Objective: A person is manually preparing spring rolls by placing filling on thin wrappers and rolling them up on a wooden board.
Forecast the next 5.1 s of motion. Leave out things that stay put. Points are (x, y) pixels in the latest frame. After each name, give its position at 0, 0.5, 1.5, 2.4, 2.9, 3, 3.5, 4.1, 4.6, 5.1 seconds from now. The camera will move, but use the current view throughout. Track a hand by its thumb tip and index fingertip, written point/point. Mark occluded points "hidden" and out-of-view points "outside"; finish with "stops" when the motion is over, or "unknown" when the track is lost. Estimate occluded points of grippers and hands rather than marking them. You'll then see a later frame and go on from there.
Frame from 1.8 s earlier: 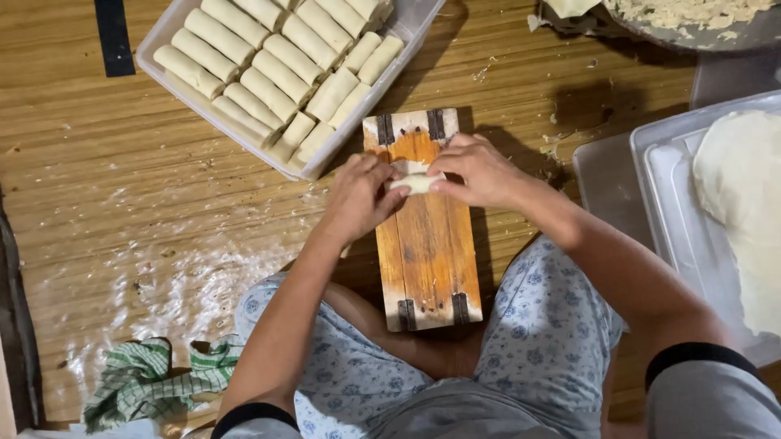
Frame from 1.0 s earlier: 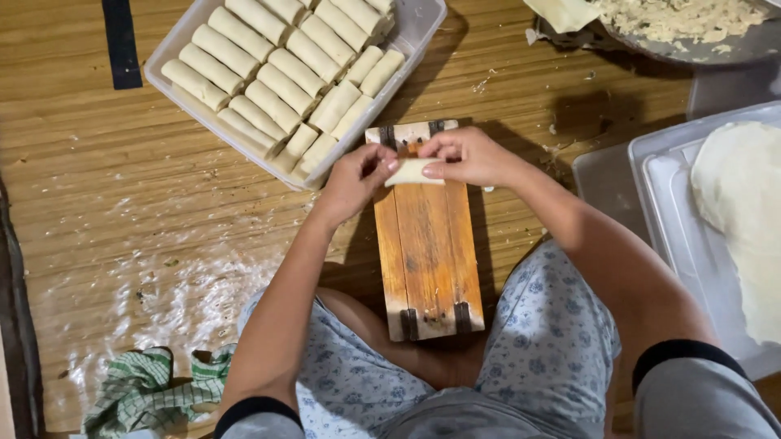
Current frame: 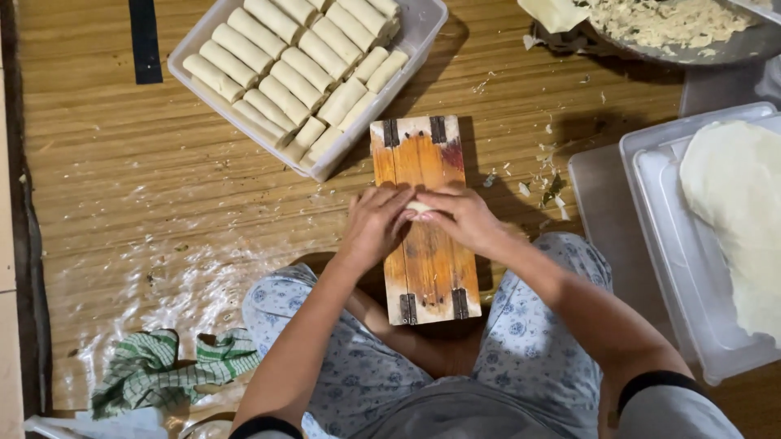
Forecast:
pale rolled spring roll: (420, 210) (422, 231) (420, 241) outside outside stops
thin pale spring roll wrapper: (732, 177) (732, 177) (732, 177) (732, 177) (732, 177) (732, 177) (732, 177) (734, 178) (726, 179) (758, 184)
left hand: (417, 216)/(417, 190) (420, 253)/(413, 197) (409, 254)/(421, 225) (349, 123)/(344, 108) (364, 132)/(362, 122) (368, 129)/(365, 119) (591, 191)/(608, 180) (777, 182)/outside (773, 157)/outside outside
right hand: (424, 215)/(413, 197) (423, 250)/(424, 210) (428, 266)/(423, 226) outside outside (358, 36)/(352, 18) (775, 205)/(777, 201) outside outside outside

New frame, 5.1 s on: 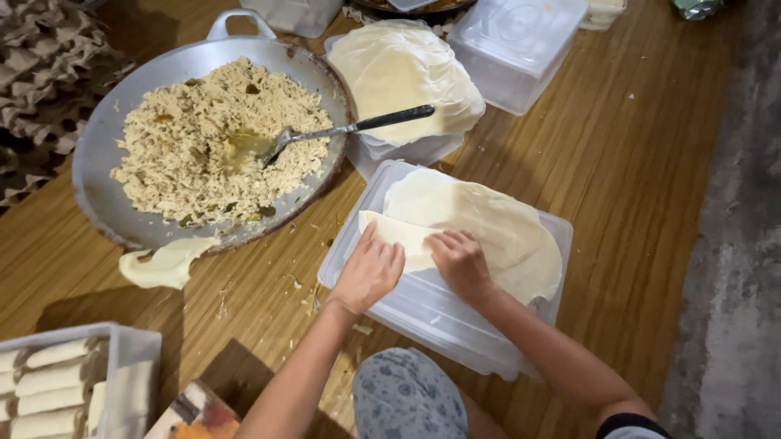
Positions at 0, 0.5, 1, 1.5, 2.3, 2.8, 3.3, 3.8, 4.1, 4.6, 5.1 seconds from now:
thin pale spring roll wrapper: (400, 240) (359, 389) outside outside outside outside outside outside outside outside outside
left hand: (394, 252)/(399, 244) (323, 419)/(326, 407) outside outside outside outside outside outside outside outside outside
right hand: (431, 245)/(425, 242) (379, 423)/(375, 418) outside outside outside outside outside outside outside outside outside

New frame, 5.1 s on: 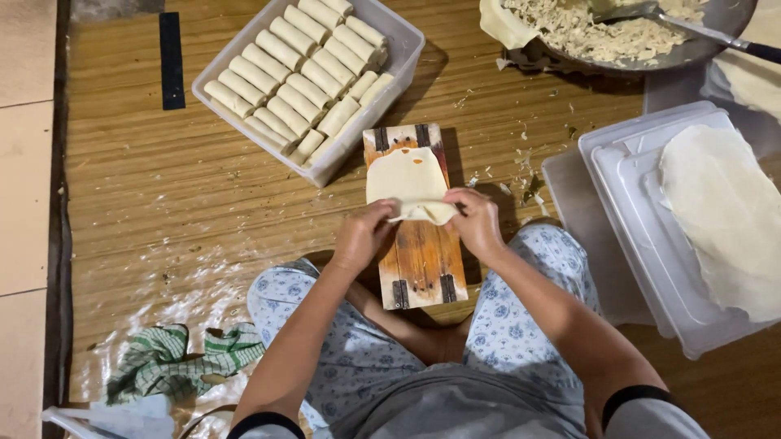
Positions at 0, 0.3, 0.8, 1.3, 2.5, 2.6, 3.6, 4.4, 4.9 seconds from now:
thin pale spring roll wrapper: (409, 187) (411, 194) (413, 147) (408, 197) stops
pinch of shredded filling: hidden hidden hidden hidden hidden hidden (587, 12) (411, 191) (417, 214)
left hand: (392, 224)/(394, 216) (381, 230)/(383, 220) (377, 152)/(384, 140) (383, 238)/(389, 225) (343, 214)/(347, 219) (342, 214)/(347, 219) (347, 205)/(348, 208) (381, 203)/(379, 193) (408, 222)/(404, 212)
right hand: (450, 211)/(444, 200) (457, 200)/(446, 198) (455, 137)/(445, 128) (452, 225)/(443, 213) (597, 34)/(599, 39) (601, 25)/(603, 28) (593, 28)/(586, 9) (429, 194)/(416, 183) (435, 183)/(432, 180)

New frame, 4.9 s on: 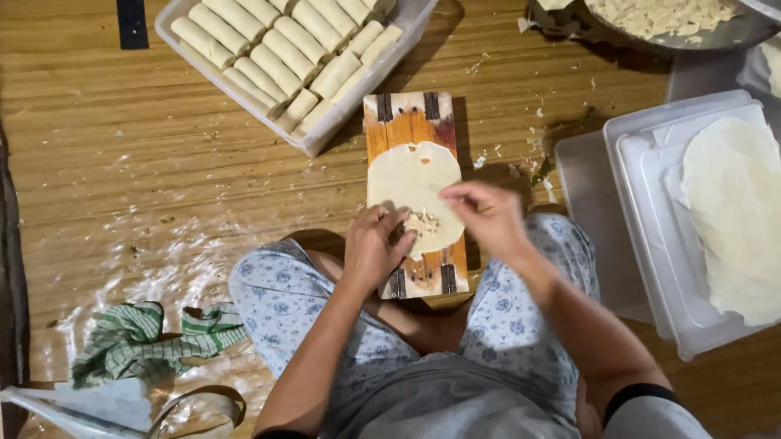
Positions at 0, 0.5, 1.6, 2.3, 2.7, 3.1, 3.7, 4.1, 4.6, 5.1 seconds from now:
left hand: (411, 232)/(406, 220) (411, 230)/(407, 216) (405, 223)/(404, 221) (411, 235)/(411, 204) (414, 243)/(413, 218) (418, 243)/(415, 214) (414, 250)/(416, 251) (418, 242)/(407, 237) (407, 218)/(403, 219) (424, 234)/(423, 201)
right hand: (449, 197)/(447, 193) (464, 200)/(463, 195) (433, 227)/(420, 211) (431, 227)/(427, 227) (422, 235)/(419, 213) (426, 236)/(425, 209) (432, 237)/(433, 215) (433, 235)/(434, 232) (437, 213)/(436, 205) (435, 213)/(433, 199)

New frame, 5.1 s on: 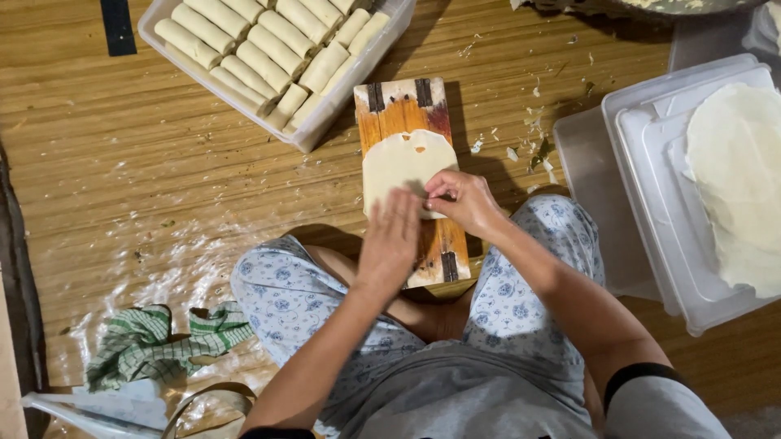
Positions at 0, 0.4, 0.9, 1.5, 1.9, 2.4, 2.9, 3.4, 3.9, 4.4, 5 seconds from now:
thin pale spring roll wrapper: (410, 176) (407, 175) (401, 178) (397, 179) (392, 178) (385, 174) (391, 182) (391, 180) (398, 175) (399, 174) (398, 164)
left hand: (416, 227)/(414, 193) (437, 243)/(425, 204) (427, 232)/(431, 206) (418, 236)/(419, 201) (377, 224)/(353, 212) (369, 215)/(362, 214) (396, 217)/(389, 215) (412, 219)/(392, 199) (415, 215)/(398, 198) (397, 217)/(398, 203) (397, 203)/(390, 181)
right hand: (428, 205)/(426, 190) (433, 198)/(429, 186) (443, 263)/(450, 228) (437, 265)/(454, 225) (434, 219)/(435, 205) (380, 218)/(378, 216) (381, 178)/(383, 151) (380, 173)/(382, 162) (420, 223)/(417, 208) (419, 213)/(418, 203) (411, 201)/(415, 178)

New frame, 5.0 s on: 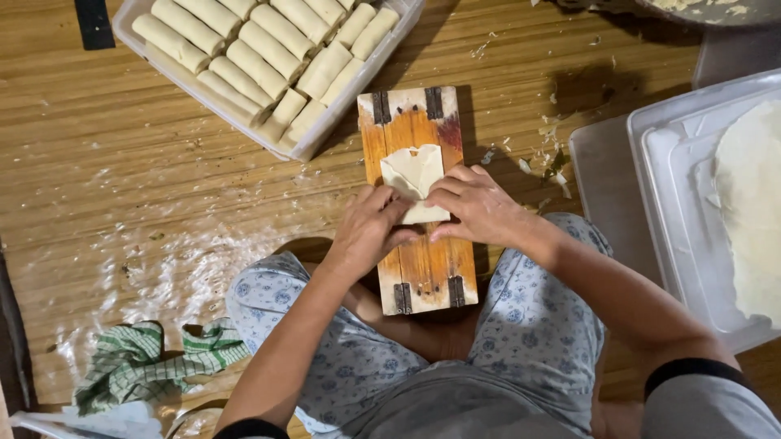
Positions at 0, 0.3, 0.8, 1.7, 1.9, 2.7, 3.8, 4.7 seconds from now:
thin pale spring roll wrapper: (416, 188) (416, 183) (424, 175) (409, 134) (416, 121) (416, 256) (411, 245) outside
left hand: (414, 231)/(408, 208) (405, 196)/(398, 194) (411, 199)/(416, 169) (397, 144)/(391, 117) (396, 111)/(391, 107) (401, 260)/(405, 246) (402, 269)/(399, 233) outside
right hand: (430, 231)/(435, 205) (439, 195)/(437, 188) (439, 195)/(439, 170) (425, 148)/(427, 128) (425, 120)/(423, 109) (433, 252)/(430, 244) (416, 260)/(416, 231) (472, 199)/(482, 165)

